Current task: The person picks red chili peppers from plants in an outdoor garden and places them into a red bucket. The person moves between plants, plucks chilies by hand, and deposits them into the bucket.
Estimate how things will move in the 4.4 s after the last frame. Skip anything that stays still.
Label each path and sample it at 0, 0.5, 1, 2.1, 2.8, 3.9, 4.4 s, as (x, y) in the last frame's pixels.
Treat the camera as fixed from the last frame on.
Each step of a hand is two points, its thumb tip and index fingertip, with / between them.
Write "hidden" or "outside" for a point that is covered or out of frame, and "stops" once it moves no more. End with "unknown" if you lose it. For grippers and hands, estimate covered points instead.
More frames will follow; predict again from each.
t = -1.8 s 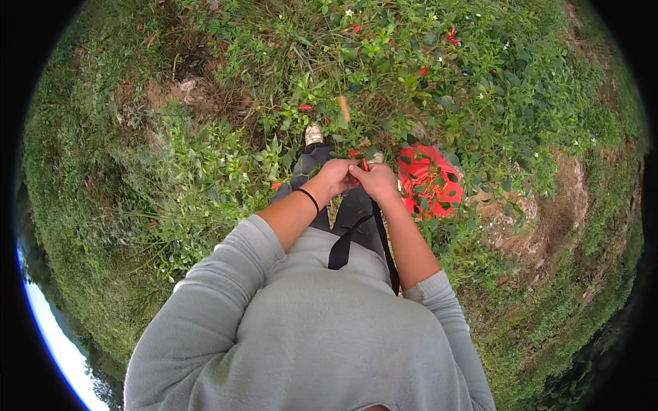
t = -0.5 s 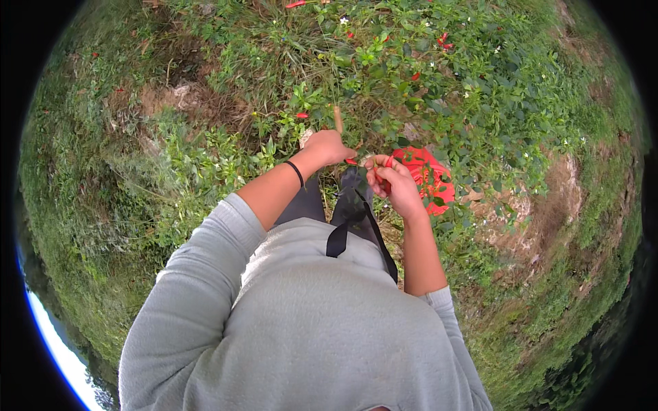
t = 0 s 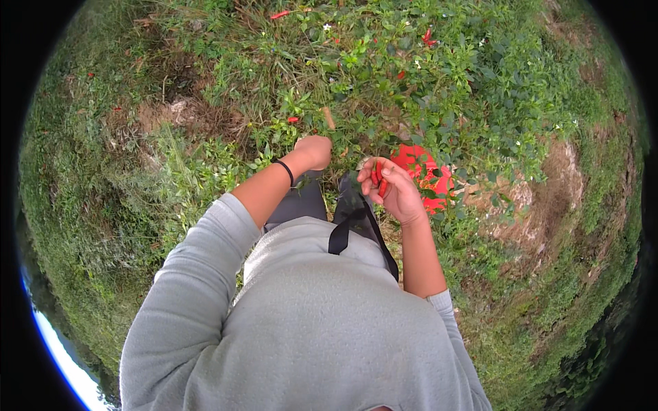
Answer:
handful of red chilies: (379, 179) (372, 190) hidden hidden hidden hidden hidden
small bunch of red chilies: hidden hidden hidden hidden (258, 95) (239, 61) hidden
left hand: (317, 162)/(319, 159) (273, 162)/(270, 161) (302, 194)/(292, 194) (295, 113)/(281, 116) (257, 72)/(271, 78) (266, 53)/(267, 59) (280, 60)/(281, 67)
right hand: (385, 168)/(370, 165) (373, 176)/(364, 179) (323, 187)/(319, 175) (346, 197)/(344, 191) (405, 209)/(392, 199) (332, 146)/(329, 147) (318, 137)/(313, 140)

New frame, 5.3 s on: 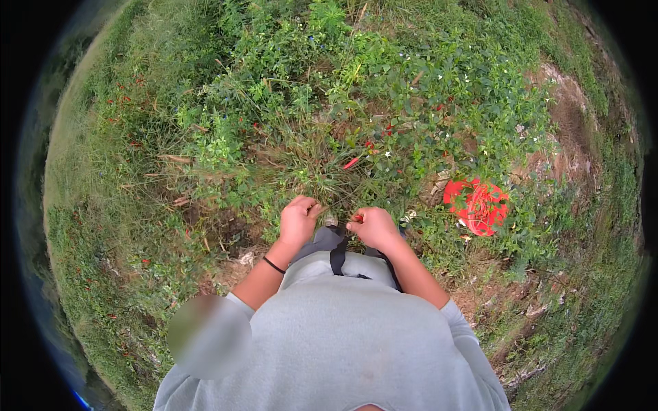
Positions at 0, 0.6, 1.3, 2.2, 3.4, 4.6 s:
handful of red chilies: (356, 218) (373, 194) (416, 212) hidden (542, 221) hidden
left hand: (317, 207)/(312, 206) (355, 164)/(356, 174) (406, 184)/(402, 190) (402, 110)/(400, 111) (536, 176)/(533, 188) (460, 195)/(482, 170)
right hand: (349, 222)/(357, 219) (372, 178)/(373, 183) (408, 191)/(413, 204) (430, 161)/(435, 160) (551, 208)/(546, 205) (468, 186)/(459, 173)

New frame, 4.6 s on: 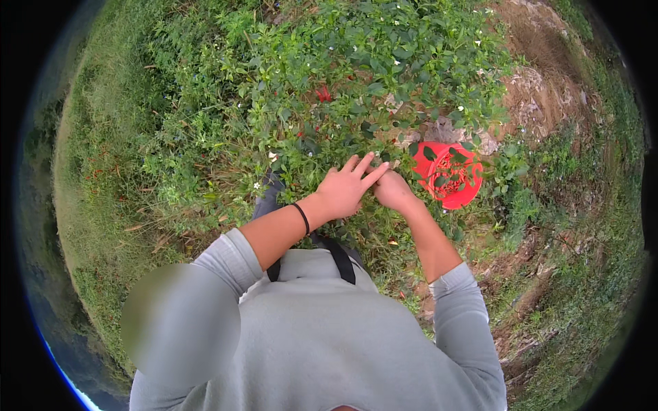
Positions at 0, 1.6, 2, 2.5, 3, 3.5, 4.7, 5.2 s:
leafy sprig with white flower: hidden (320, 155) (326, 172) (228, 97) (193, 135) hidden hidden hidden
left hand: (359, 201)/(381, 165) (315, 146)/(318, 144) (319, 157)/(317, 158) (225, 93)/(225, 97) (190, 137)/(191, 140) (306, 170)/(307, 167) (221, 115)/(224, 102) (302, 121)/(298, 107)
right hand: (378, 182)/(365, 169) (322, 152)/(322, 147) (331, 168)/(332, 166) (231, 95)/(232, 95) (263, 122)/(267, 124) (303, 168)/(318, 166) (346, 64)/(344, 72) (292, 149)/(290, 146)

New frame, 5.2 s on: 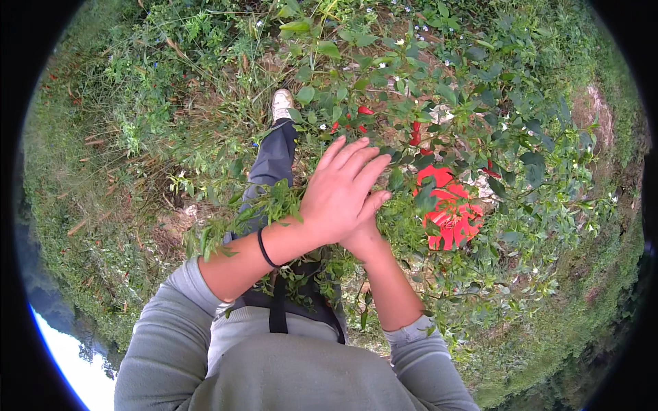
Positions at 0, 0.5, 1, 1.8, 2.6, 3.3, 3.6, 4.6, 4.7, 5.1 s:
handful of red chilies: hidden (354, 94) (348, 146) hidden hidden hidden hidden hidden hidden (384, 159)
leafy chili plant branch: hidden hidden (290, 166) (288, 193) (254, 165) (248, 165) (253, 172) (264, 181) stops
left hand: (384, 196)/(386, 162) (349, 129)/(336, 115) (318, 149)/(326, 135) (315, 150)/(334, 149) (277, 161)/(282, 157) (301, 150)/(304, 149) (310, 165)/(309, 154) (307, 176)/(307, 180) stops
right hand: (336, 197)/(334, 189) (358, 103)/(374, 94) (347, 145)/(348, 135) (360, 144)/(358, 136) (350, 195)/(341, 194) (365, 187)/(371, 186) (356, 172)/(358, 177) (406, 164)/(407, 172) (408, 148)/(406, 159) (390, 146)/(383, 150)

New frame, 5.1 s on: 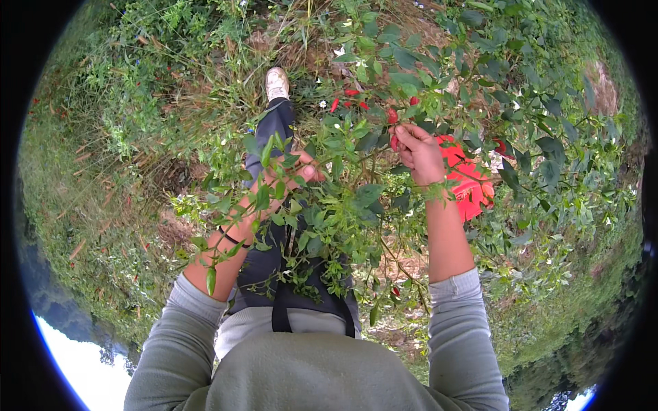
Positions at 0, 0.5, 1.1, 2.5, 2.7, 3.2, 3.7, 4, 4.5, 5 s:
handful of red chilies: (395, 141) (405, 156) (414, 175) (409, 107) (416, 108) (419, 144) (421, 123) (414, 106) (427, 118) hidden
leafy chili plant branch: (265, 175) (267, 171) (262, 168) (261, 170) (261, 170) (267, 170) (268, 167) (265, 167) (275, 172) (298, 175)
left hand: (313, 168)/(315, 172) (315, 166)/(317, 168) (317, 163)/(316, 164) (309, 170)/(307, 156) (306, 172)/(306, 157) (307, 173)/(308, 156) (315, 167)/(315, 155) (314, 166)/(315, 156) (314, 165)/(321, 156) (328, 156)/(345, 155)
right hand: (400, 127)/(393, 131) (402, 128)/(384, 138) (416, 145)/(409, 153) (409, 102)/(416, 98) (412, 106)/(414, 113) (422, 124)/(422, 130) (413, 120)/(419, 120) (399, 105)/(411, 103) (418, 118)/(414, 126) (394, 160)/(397, 157)

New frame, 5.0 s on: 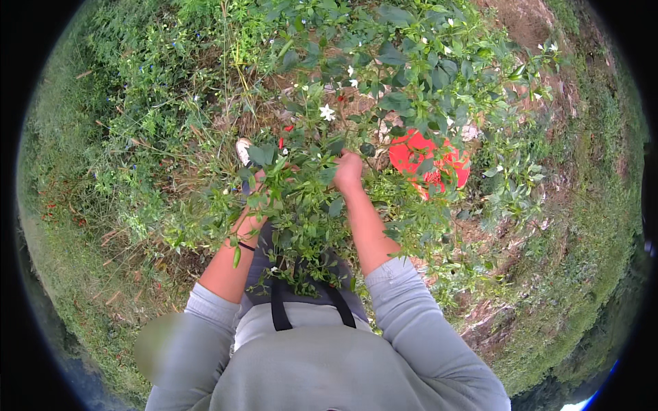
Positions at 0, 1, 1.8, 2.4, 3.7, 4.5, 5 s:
leafy chili plant branch: (257, 190) (258, 189) (281, 202) (281, 207) (280, 210) stops
few red chilies: hidden hidden hidden (365, 155) (388, 109) (352, 126) hidden
left hand: (271, 169)/(285, 165) (256, 187)/(260, 183) (283, 191)/(286, 190) (278, 189)/(281, 187) (274, 193)/(280, 189) (277, 198)/(279, 190) (271, 206)/(283, 185)
right hand: (332, 157)/(334, 155) (543, 215)/(541, 207) (400, 103)/(393, 109) (367, 139)/(361, 141) (384, 90)/(379, 98) (346, 105)/(339, 109) (373, 89)/(358, 91)

